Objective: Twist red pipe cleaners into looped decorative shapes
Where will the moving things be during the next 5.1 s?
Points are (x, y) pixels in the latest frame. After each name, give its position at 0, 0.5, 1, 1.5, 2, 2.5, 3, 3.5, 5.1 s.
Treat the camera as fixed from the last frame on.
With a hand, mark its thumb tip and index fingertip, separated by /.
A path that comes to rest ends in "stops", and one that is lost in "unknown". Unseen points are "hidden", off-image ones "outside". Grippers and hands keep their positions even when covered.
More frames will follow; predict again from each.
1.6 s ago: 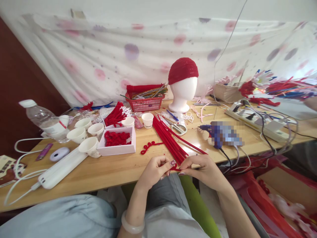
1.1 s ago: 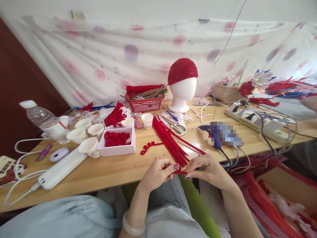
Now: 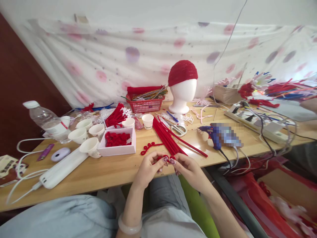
left hand: (170, 157)/(167, 158) (172, 165)/(169, 167) (173, 162)/(169, 165) (174, 162)/(167, 168) (170, 161)/(166, 164) (169, 162)/(165, 163) (166, 153)/(166, 163) (158, 151)/(156, 159) (165, 155)/(161, 157)
right hand: (171, 159)/(173, 166) (171, 162)/(178, 171) (174, 159)/(178, 168) (171, 161)/(174, 167) (170, 161)/(174, 167) (168, 164)/(169, 167) (171, 159)/(172, 161) (174, 159)/(173, 157) (254, 144)/(254, 136)

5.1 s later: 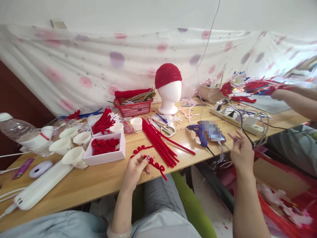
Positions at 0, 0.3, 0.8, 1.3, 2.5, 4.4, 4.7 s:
looped red pipe cleaner: (156, 166) (154, 164) (156, 164) (159, 166) (161, 163) (163, 161) (163, 161)
left hand: (153, 157)/(149, 160) (150, 156)/(148, 158) (152, 157)/(149, 158) (155, 156)/(152, 158) (157, 152)/(155, 155) (160, 151)/(157, 154) (160, 150)/(157, 154)

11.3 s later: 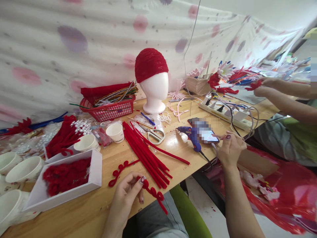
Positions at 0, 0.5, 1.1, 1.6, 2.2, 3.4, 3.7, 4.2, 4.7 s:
looped red pipe cleaner: (153, 192) (153, 191) (153, 192) (153, 191) (155, 187) (155, 180) stops
left hand: (147, 177)/(145, 178) (147, 177)/(144, 177) (147, 177)/(144, 178) (148, 175)/(144, 178) (150, 171)/(147, 176) (149, 166)/(148, 173) (150, 164)/(149, 171) (150, 164)/(148, 171) (148, 166)/(147, 172)
right hand: (228, 136)/(220, 140) (221, 136)/(211, 138) (220, 135)/(212, 134) (233, 134)/(222, 137) (237, 136)/(224, 141) (237, 131)/(223, 137) (238, 133)/(225, 140) (227, 130)/(217, 136) (235, 133)/(224, 140)

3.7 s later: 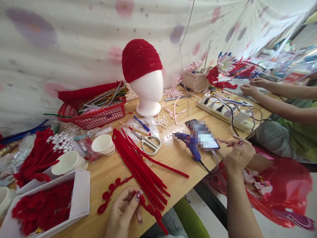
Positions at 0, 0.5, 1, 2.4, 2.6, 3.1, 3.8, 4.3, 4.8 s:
looped red pipe cleaner: (151, 209) (150, 209) (151, 209) (150, 200) (144, 193) (132, 187) (125, 184) (126, 197) (128, 188)
left hand: (143, 192)/(142, 195) (143, 191)/(142, 194) (141, 192)/(141, 194) (137, 186)/(137, 184) (132, 184)/(129, 179) (123, 185)/(128, 191) (118, 180)/(125, 183) (122, 183)/(125, 192) (122, 176)/(127, 188)
right hand: (242, 143)/(226, 147) (229, 139)/(218, 143) (239, 142)/(225, 148) (247, 172)/(238, 169) (155, 207)/(154, 199) (131, 192)/(134, 211) (125, 182)/(133, 198) (126, 188)/(139, 203) (129, 172)/(134, 173)

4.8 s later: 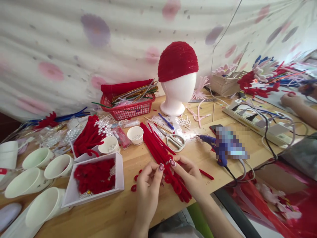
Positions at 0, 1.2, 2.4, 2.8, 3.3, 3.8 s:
looped red pipe cleaner: (168, 175) (168, 177) (162, 164) (162, 167) (164, 169) (166, 180)
left hand: (163, 164)/(164, 175) (160, 170)/(162, 167) (161, 165)/(163, 163) (161, 162)/(162, 166) (166, 166)/(164, 174) (173, 180)/(170, 184)
right hand: (170, 162)/(170, 164) (163, 164)/(161, 169) (166, 157)/(166, 167) (163, 164)/(165, 171) (168, 163)/(171, 175) (171, 178)/(177, 185)

